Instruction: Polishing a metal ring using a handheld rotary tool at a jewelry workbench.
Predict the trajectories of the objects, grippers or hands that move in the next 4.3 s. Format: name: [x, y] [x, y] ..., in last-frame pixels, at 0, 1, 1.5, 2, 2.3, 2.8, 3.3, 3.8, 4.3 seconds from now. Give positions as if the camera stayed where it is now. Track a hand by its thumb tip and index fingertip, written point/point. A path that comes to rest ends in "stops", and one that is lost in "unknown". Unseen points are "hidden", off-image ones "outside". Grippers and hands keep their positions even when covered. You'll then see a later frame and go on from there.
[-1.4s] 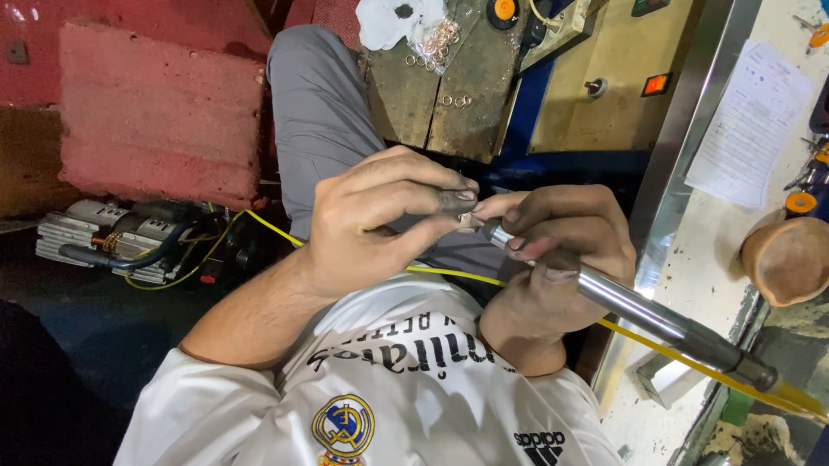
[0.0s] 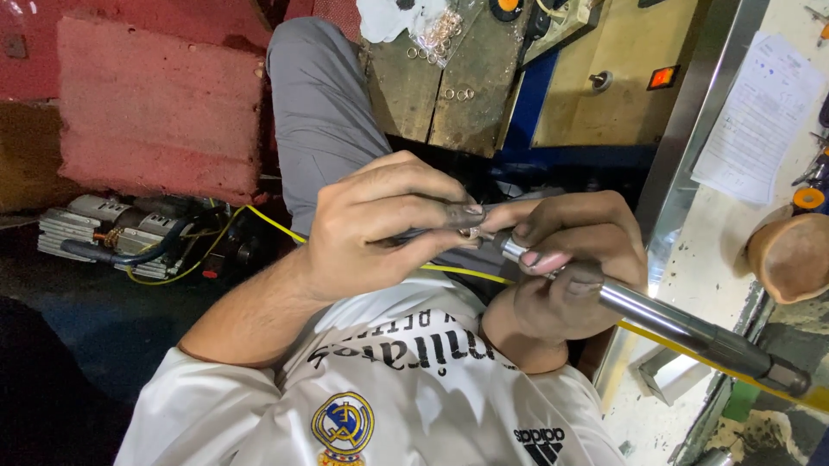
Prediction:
small metal ring: [468, 232] [465, 205] [446, 200] [451, 207] [458, 214] [456, 211] stops
handheld rotary tool: [641, 308] [641, 296] [660, 265] [624, 291] [612, 297] [601, 294] stops
left hand: [472, 237]/[460, 224] [477, 230]/[467, 197] [461, 211]/[444, 188] [455, 214]/[442, 198] [455, 213]/[453, 206] [453, 209]/[451, 206] [451, 207]/[448, 204] [450, 211]/[440, 204] [456, 223]/[440, 203]
right hand: [577, 270]/[537, 256] [591, 271]/[539, 241] [655, 260]/[636, 200] [558, 276]/[526, 235] [560, 272]/[512, 238] [545, 272]/[507, 234] [543, 269]/[507, 236] stops

